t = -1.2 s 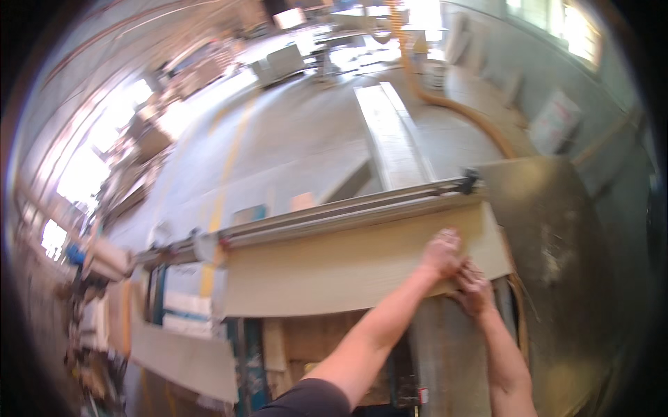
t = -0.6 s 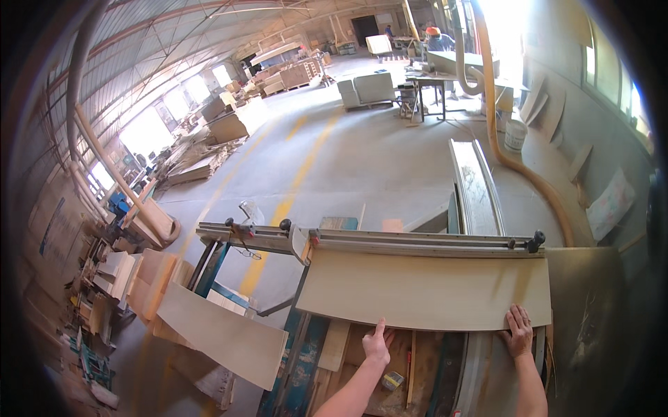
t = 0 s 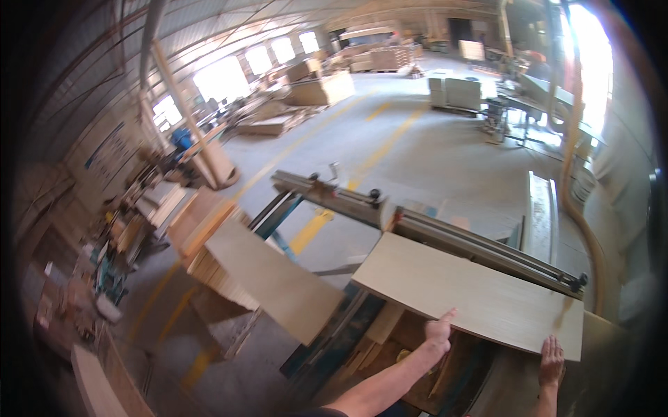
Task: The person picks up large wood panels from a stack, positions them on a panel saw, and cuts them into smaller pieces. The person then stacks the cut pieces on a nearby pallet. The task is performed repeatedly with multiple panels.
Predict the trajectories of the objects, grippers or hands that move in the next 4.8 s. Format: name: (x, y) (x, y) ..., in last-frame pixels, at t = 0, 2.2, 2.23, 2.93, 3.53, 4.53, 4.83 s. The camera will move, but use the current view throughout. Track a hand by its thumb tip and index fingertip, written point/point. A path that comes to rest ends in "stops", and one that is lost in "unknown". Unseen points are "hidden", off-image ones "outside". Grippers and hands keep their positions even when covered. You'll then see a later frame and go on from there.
bundle of cut plywood panels: (271, 277) (259, 274) (258, 275) (261, 273) (254, 256) (231, 247) (228, 244)
left hand: (454, 310)/(450, 314) (242, 270)/(239, 282) (241, 271)/(239, 283) (246, 277)/(261, 281) (264, 270)/(282, 260) (219, 211)/(227, 215) (224, 210)/(224, 211)
right hand: (545, 350)/(548, 339) (312, 279)/(331, 276) (311, 280)/(329, 275) (302, 287)/(326, 285) (300, 316)/(312, 314) (310, 331)/(324, 325) (300, 333)/(314, 327)

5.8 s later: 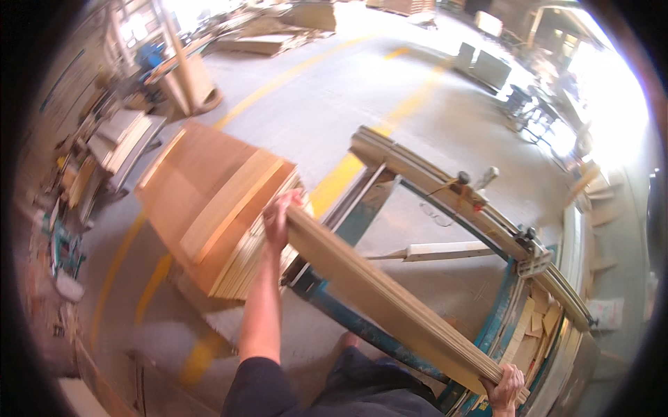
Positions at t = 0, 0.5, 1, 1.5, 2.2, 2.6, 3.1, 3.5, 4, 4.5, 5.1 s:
bundle of cut plywood panels: (384, 304) (439, 318) (426, 312) (399, 307) (397, 296) (405, 299) (259, 365) (197, 380) (162, 343) (159, 319) (182, 278)
left hand: (281, 197)/(294, 194) (269, 203)/(283, 212) (268, 208)/(282, 220) (292, 240)/(292, 237) (356, 273)/(381, 257) (350, 275)/(374, 262) (263, 342)/(288, 326) (216, 356)/(237, 349) (168, 343)/(180, 342) (167, 343)/(177, 338) (201, 302)/(207, 304)
right hand: (481, 376)/(500, 371) (484, 370)/(501, 367) (487, 365)/(501, 360) (502, 358)/(508, 357) (509, 351)/(514, 351) (511, 338)/(519, 335) (470, 339)/(475, 329) (320, 357)/(339, 348) (228, 322)/(249, 318) (217, 319)/(234, 318) (244, 306)/(257, 309)

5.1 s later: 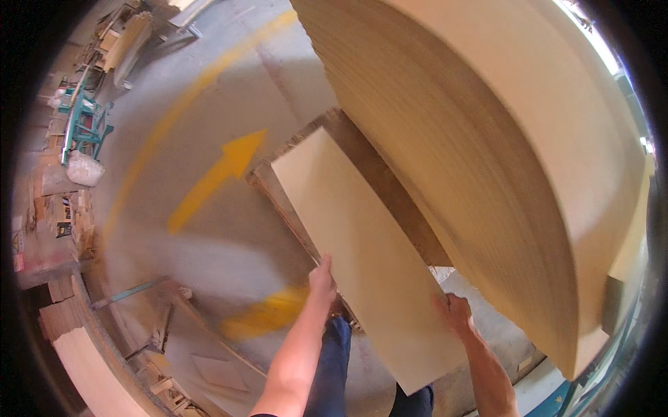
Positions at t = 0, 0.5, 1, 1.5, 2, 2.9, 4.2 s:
bundle of cut plywood panels: (371, 255) (371, 215) (375, 205) (377, 209) (377, 212) (361, 205) (361, 205)
left hand: (324, 252)/(331, 256) (342, 215)/(347, 222) (351, 215)/(356, 222) (364, 227)/(353, 224) (371, 230)/(351, 225) (346, 402)/(334, 401) outside
right hand: (432, 298)/(441, 301) (422, 253)/(431, 250) (435, 289)/(444, 290) (432, 289)/(434, 293) (432, 291)/(435, 293) (453, 360)/(457, 348) outside/(500, 413)

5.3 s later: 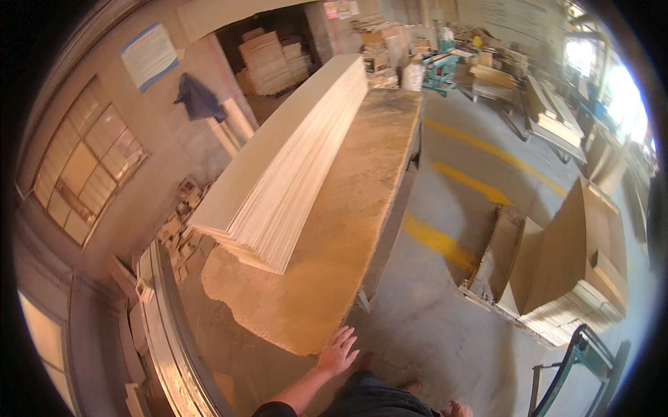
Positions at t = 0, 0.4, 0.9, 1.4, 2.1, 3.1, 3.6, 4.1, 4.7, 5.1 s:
bundle of long plywood panels: (284, 136) (284, 136) (284, 136) (284, 136) (285, 156) (273, 152) (270, 147) (280, 150) (285, 142) (284, 139)
left hand: (356, 350)/(352, 336) (273, 287)/(256, 276) (279, 282)/(262, 261) (204, 208)/(193, 200) (211, 207)/(207, 216) (202, 203)/(205, 202) (192, 194)/(197, 193) (206, 190)/(213, 192) (210, 190)/(217, 189) (212, 190)/(221, 192)
right hand: (443, 408)/(450, 402) (423, 389)/(431, 379) (388, 395)/(393, 390) (338, 340)/(351, 328) (233, 230)/(251, 221) (220, 232)/(242, 221) (208, 224)/(232, 213) (226, 213)/(243, 214) (222, 216)/(243, 213) (227, 219)/(248, 213)

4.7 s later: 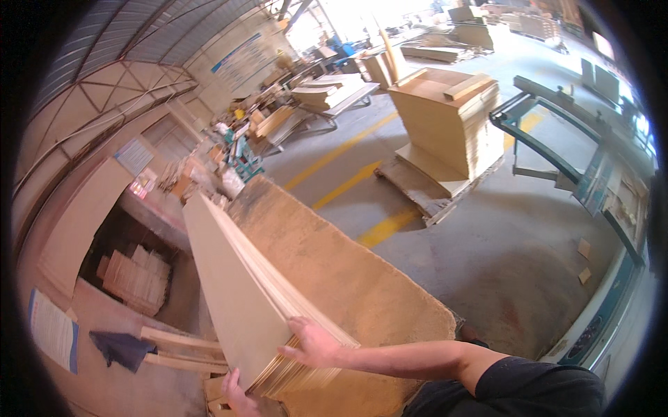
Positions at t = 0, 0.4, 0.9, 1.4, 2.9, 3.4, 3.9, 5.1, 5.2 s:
bundle of long plywood panels: (230, 287) (225, 287) (226, 290) (226, 287) (307, 257) (268, 242) (235, 229) (348, 264) (357, 262)
left hand: (232, 368)/(235, 364) (233, 368)/(239, 364) (232, 366)/(240, 364) (223, 362)/(231, 360) (401, 263)/(399, 259) (427, 226)/(421, 224) (372, 275)/(368, 271) (410, 335)/(414, 319) (388, 339)/(392, 322)
right hand: (280, 348)/(289, 327) (284, 350)/(291, 326) (285, 351)/(292, 328) (271, 348)/(283, 332) (426, 289)/(417, 276) (403, 309)/(404, 311) (358, 332)/(359, 336) (520, 266)/(504, 255) (529, 260)/(512, 250)

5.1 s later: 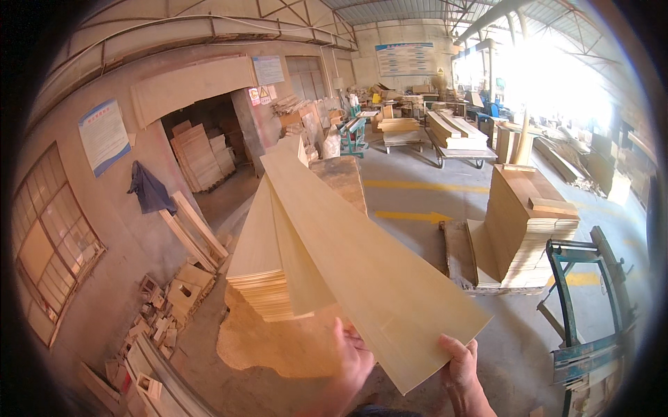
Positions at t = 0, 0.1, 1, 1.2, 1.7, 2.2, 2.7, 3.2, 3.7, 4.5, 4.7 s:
bundle of long plywood panels: (350, 250) (356, 253) (393, 263) (384, 266) (377, 269) (385, 270) (450, 315) (519, 373) (546, 367) (551, 359) (556, 370)
single long plywood panel: (292, 245) (295, 249) (273, 225) (273, 229) (273, 229) (273, 229) (273, 229) (273, 229) (273, 229) (273, 229) hidden
left hand: (343, 320)/(355, 315) (329, 311)/(342, 305) (249, 283)/(260, 288) (286, 298)/(307, 304) (327, 248)/(341, 245) (335, 253)/(343, 251) (396, 257)/(400, 256) (478, 292)/(478, 290) (537, 340)/(542, 345) (526, 410)/(517, 412) outside
right hand: (443, 337)/(441, 323) (451, 338)/(449, 324) (542, 354)/(536, 343) (547, 366)/(544, 340) (515, 391)/(514, 372) (486, 395)/(489, 395) outside outside unknown

